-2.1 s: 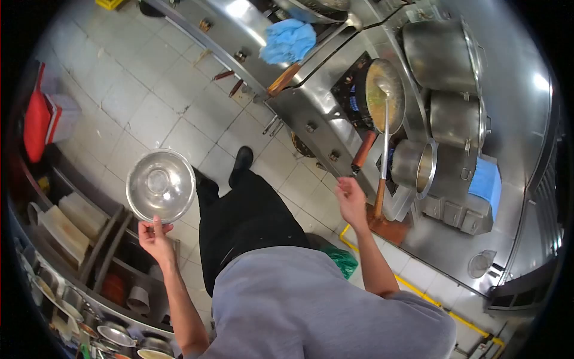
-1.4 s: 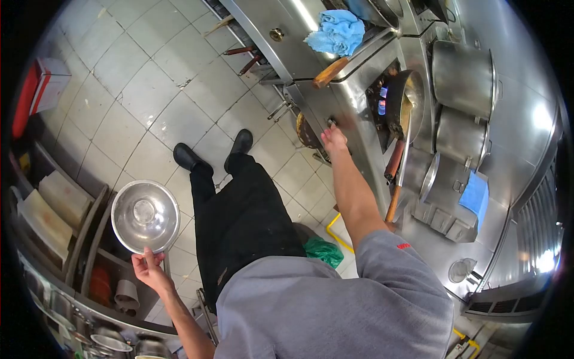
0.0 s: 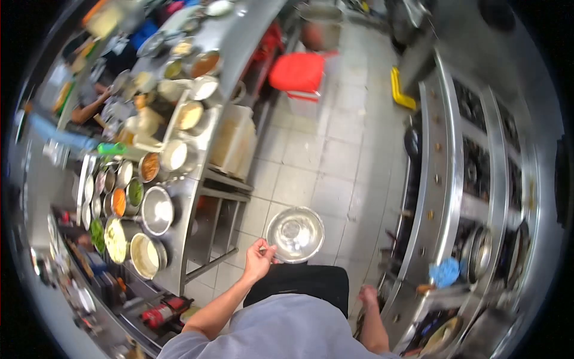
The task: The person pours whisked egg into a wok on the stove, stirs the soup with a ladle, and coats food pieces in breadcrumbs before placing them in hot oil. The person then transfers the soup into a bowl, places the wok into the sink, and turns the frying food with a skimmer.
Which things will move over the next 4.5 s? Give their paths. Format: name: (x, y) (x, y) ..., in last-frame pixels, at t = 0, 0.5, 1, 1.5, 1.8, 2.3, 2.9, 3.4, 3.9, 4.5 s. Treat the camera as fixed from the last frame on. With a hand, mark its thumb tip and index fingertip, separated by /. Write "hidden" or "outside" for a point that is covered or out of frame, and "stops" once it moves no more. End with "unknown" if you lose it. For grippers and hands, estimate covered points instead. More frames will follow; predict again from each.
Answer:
wide steel mixing bowl: (295, 234) (210, 251) (132, 284) (115, 310) (111, 329) (112, 341) (113, 335) stops
left hand: (275, 245)/(269, 249) (213, 273)/(213, 279) (146, 301)/(149, 305) (130, 318)/(132, 321) (126, 336)/(129, 338) (124, 346)/(126, 348) (119, 336)/(123, 334) (115, 313)/(116, 311) (200, 326)/(200, 322) (269, 292)/(266, 290)
right hand: (364, 283)/(363, 284) (320, 246)/(326, 248) (281, 254)/(292, 249) (206, 272)/(214, 269) (163, 275)/(167, 269) (127, 292)/(126, 286) (132, 315)/(132, 309) (165, 331)/(166, 324) outside outside

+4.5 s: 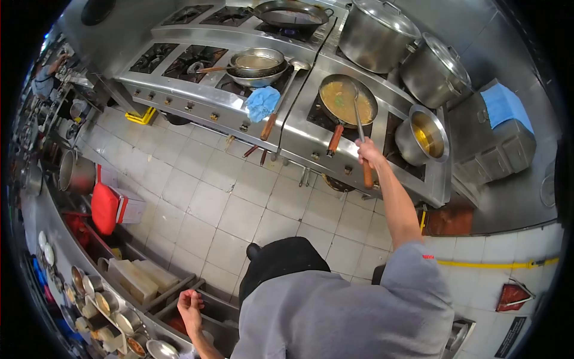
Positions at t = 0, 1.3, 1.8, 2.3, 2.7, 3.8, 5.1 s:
left hand: (194, 290)/(196, 292) (208, 326)/(206, 327) unknown
right hand: (358, 139)/(357, 140) (364, 140)/(374, 150) unknown

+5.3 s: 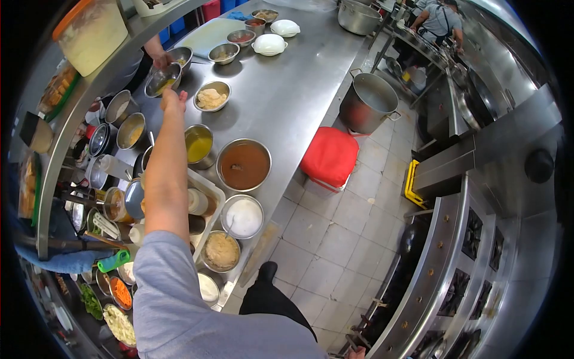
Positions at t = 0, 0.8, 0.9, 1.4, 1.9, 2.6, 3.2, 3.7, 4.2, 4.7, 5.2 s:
small steel egg bowl: (163, 80) (315, 167) (343, 185) (442, 256) outside outside outside outside outside outside outside

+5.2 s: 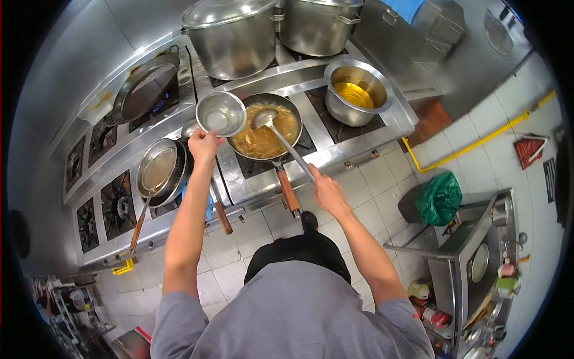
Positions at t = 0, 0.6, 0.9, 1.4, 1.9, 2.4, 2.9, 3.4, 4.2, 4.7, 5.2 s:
small steel egg bowl: (221, 114) (325, 122) (444, 232) (480, 273) (482, 276) hidden hidden hidden hidden hidden hidden
small steel bowl of breadcrumbs: hidden hidden hidden hidden hidden hidden hidden hidden outside outside (127, 330)
left hand: (214, 127)/(211, 134) (310, 143)/(307, 144) (431, 238)/(430, 236) (478, 269)/(477, 268) (481, 277)/(483, 271) outside outside outside outside outside (137, 343)/(137, 344)
right hand: (320, 188)/(315, 163) (355, 282)/(360, 276) (379, 320)/(367, 319) (374, 338)/(364, 334) (353, 342)/(343, 338) (331, 338)/(327, 326) (309, 303)/(314, 295) (284, 315)/(286, 312) (227, 339)/(227, 332) (235, 333)/(237, 324) (149, 322)/(140, 312)

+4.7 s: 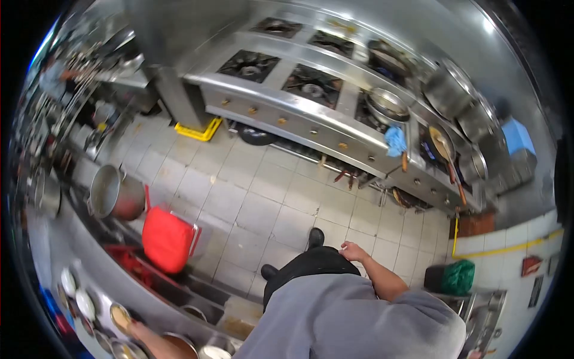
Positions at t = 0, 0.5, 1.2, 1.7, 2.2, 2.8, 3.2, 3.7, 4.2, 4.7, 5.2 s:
small steel bowl of breadcrumbs: (121, 319) (261, 150) (373, 74) (377, 62) (376, 63) (382, 64) (387, 66) (384, 63) (385, 60) (376, 62) (373, 60)
breaded food piece: hidden hidden hidden (384, 51) (396, 60) (404, 50) (404, 50) (404, 50) (404, 50) hidden hidden
breaded food piece: hidden hidden hidden hidden hidden hidden hidden (394, 45) (398, 40) (397, 44) (401, 36)
left hand: (126, 317)/(128, 316) (254, 172)/(253, 172) (362, 78)/(362, 80) (369, 65)/(367, 65) (368, 65)/(368, 66) (374, 66)/(373, 68) (379, 68)/(378, 68) (378, 67)/(377, 66) (379, 63)/(377, 63) (370, 65)/(370, 65) (367, 64)/(367, 64)
right hand: (340, 249)/(343, 244) (377, 156)/(377, 144) (384, 80)/(382, 71) (386, 60)/(383, 55) (397, 61)/(396, 59) (385, 60)/(384, 55) (389, 65)/(389, 61) (388, 66)/(386, 61) (389, 55)/(388, 52) (390, 54)/(391, 51) (391, 47)/(392, 46)

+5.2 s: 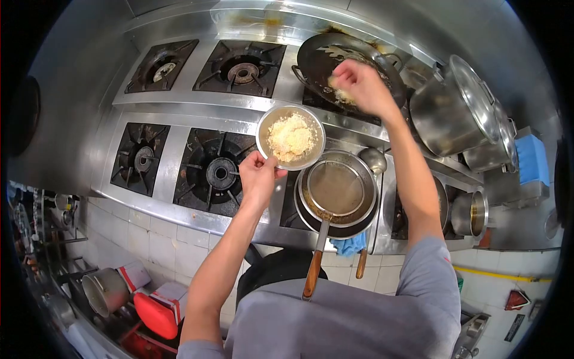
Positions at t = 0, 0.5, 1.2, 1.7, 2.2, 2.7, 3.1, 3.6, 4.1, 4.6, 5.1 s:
small steel bowl of breadcrumbs: (291, 137) (301, 137) (307, 134) (310, 140) (314, 123) (307, 131) (315, 132) (317, 126) (313, 128) (321, 127) (306, 130)
breaded food piece: hidden (305, 135) (365, 99) (369, 100) hidden hidden hidden hidden hidden hidden hidden
breaded food piece: hidden hidden hidden (328, 137) (367, 101) (371, 91) (371, 91) (371, 91) (371, 91) (371, 91) hidden
breaded food piece: hidden hidden hidden hidden hidden hidden (313, 131) (354, 91) (366, 99) (366, 99) hidden
breaded food piece: hidden hidden hidden hidden hidden hidden hidden (314, 130) (314, 130) (312, 133) (341, 82)
left hand: (276, 155)/(274, 159) (288, 153)/(285, 158) (295, 150)/(292, 153) (296, 157)/(293, 163) (300, 139)/(297, 142) (293, 149)/(291, 155) (303, 150)/(301, 156) (303, 143)/(301, 148) (302, 150)/(301, 155) (306, 148)/(304, 155) (294, 148)/(293, 154)
right hand: (338, 83)/(340, 77) (318, 149)/(315, 137) (365, 95)/(370, 91) (321, 141)/(309, 130) (343, 103)/(345, 93) (335, 91)/(338, 82) (318, 131)/(317, 115) (357, 90)/(364, 86) (323, 117)/(325, 103) (315, 127)/(318, 116) (341, 79)/(347, 74)

